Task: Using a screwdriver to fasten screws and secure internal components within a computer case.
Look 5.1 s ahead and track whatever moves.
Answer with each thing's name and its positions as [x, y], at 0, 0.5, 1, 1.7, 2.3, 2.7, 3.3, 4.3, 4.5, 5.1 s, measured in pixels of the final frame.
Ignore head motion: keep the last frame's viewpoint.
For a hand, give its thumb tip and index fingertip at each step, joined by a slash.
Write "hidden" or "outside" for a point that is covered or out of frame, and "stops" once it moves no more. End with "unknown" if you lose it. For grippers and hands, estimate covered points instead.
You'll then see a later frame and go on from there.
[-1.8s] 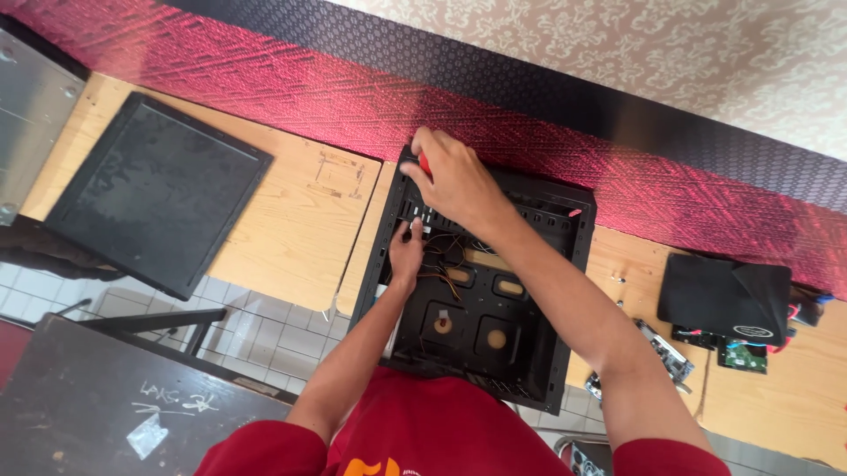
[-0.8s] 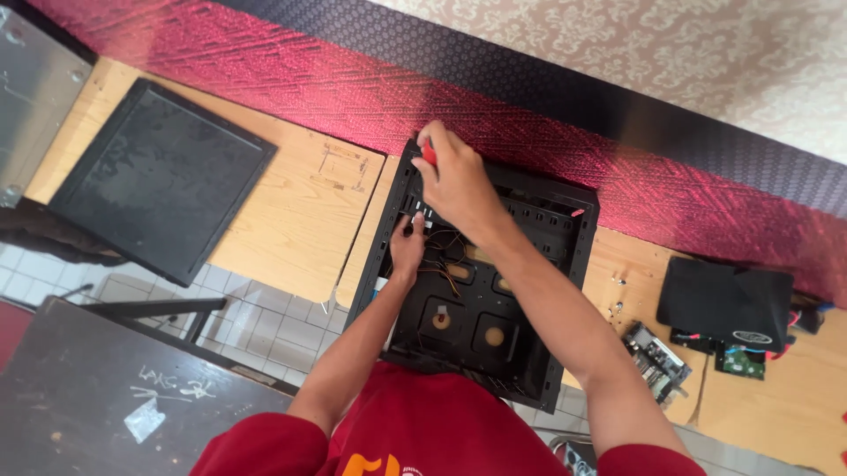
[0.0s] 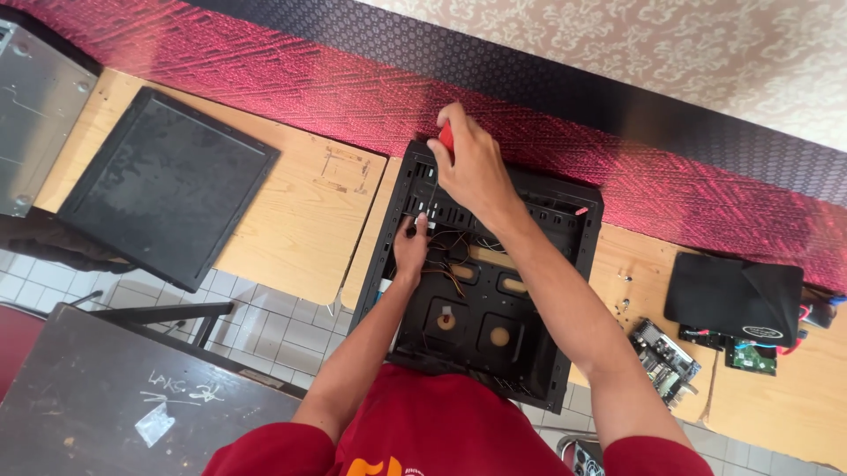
red-handled screwdriver: [445, 141] [518, 209] [636, 345] [640, 329] [632, 317] [640, 315] [599, 311] [526, 292] [527, 293] [521, 297]
left hand: [425, 216]/[412, 218] [427, 215]/[413, 218] [431, 209]/[410, 218] [431, 207]/[405, 217] [437, 207]/[411, 218] [435, 207]/[408, 218] [546, 284]/[549, 277] [498, 217]/[508, 225] stops
right hand: [430, 144]/[438, 125] [540, 200]/[554, 193] [626, 377]/[625, 351] [633, 322]/[633, 326] [620, 316]/[625, 320] [633, 315]/[637, 316] [567, 296]/[568, 291] [536, 306]/[519, 288] [537, 306]/[518, 288] [531, 309]/[512, 294]

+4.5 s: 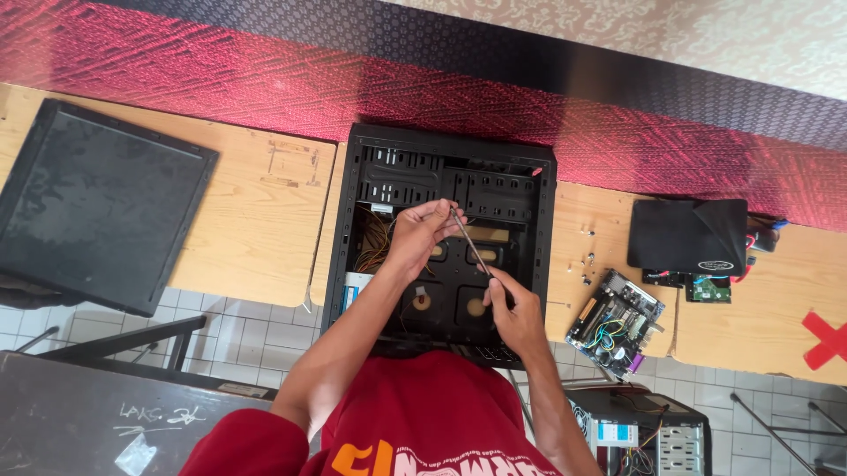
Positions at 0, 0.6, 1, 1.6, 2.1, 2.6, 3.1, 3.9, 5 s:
red-handled screwdriver: [486, 270] [481, 275] [465, 303] [462, 256] [479, 218] [470, 155] [438, 136] [359, 113] [338, 120]
small metal screw: [453, 209] [450, 212] [437, 219] [391, 215] [399, 201] [391, 158] [381, 154] hidden hidden
left hand: [447, 199]/[458, 205] [448, 203]/[455, 209] [437, 208]/[445, 215] [387, 208]/[398, 210] [394, 199]/[401, 194] [399, 219]/[374, 217] [397, 212]/[366, 212] [409, 212]/[362, 207] [403, 212]/[371, 207]
right hand: [497, 282]/[477, 266] [492, 286]/[472, 272] [482, 287]/[470, 304] [485, 275]/[495, 261] [515, 215]/[506, 215] [489, 151]/[504, 143] [438, 133]/[457, 118] [348, 121]/[333, 106] [308, 101]/[305, 115]

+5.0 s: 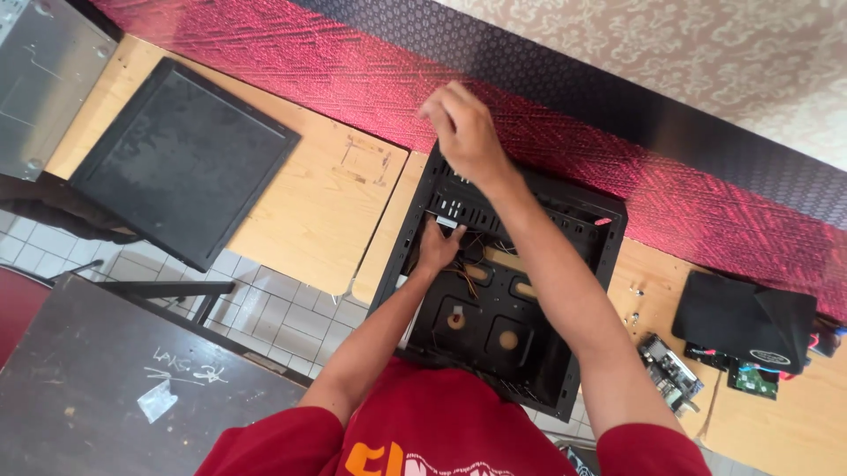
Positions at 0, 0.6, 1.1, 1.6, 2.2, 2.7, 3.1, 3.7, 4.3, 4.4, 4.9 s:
red-handled screwdriver: [451, 128] [465, 115] [483, 119] [484, 132] [484, 125] [482, 129] [489, 132] [489, 137] [486, 132] [490, 131] [475, 134]
left hand: [464, 226]/[431, 215] [463, 228]/[437, 212] [462, 225]/[446, 217] [463, 225]/[444, 215] [463, 224]/[449, 218] [462, 224]/[446, 218] [464, 222]/[443, 211] [462, 223]/[448, 218] stops
right hand: [429, 106]/[422, 117] [446, 115]/[437, 79] [461, 98]/[463, 115] [491, 97]/[467, 96] [465, 117]/[482, 125] [473, 133]/[491, 126] [477, 123]/[464, 91] [488, 121]/[485, 121] [456, 131]/[460, 108] [490, 136]/[485, 132] [463, 139]/[453, 114]

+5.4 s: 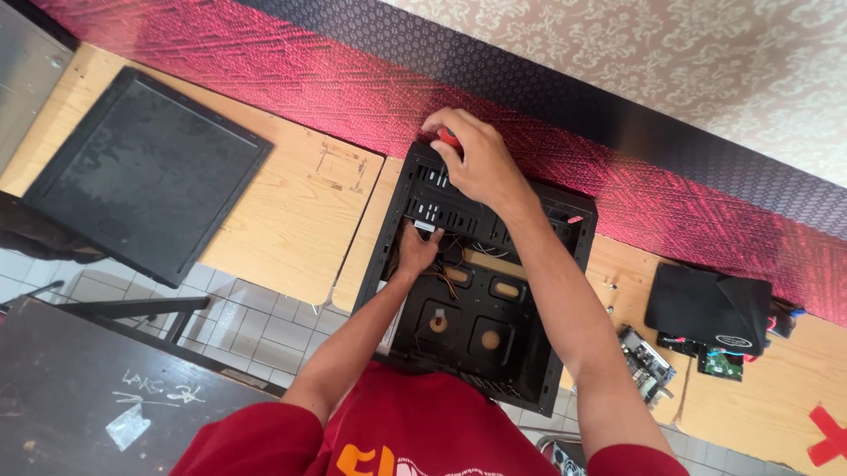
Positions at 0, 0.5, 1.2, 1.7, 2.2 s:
red-handled screwdriver: [447, 140] [418, 135] [485, 140] [561, 201] [653, 326]
right hand: [434, 144]/[428, 129] [409, 144]/[404, 127] [486, 116]/[509, 110] [605, 204]/[609, 207] [665, 352]/[646, 335]

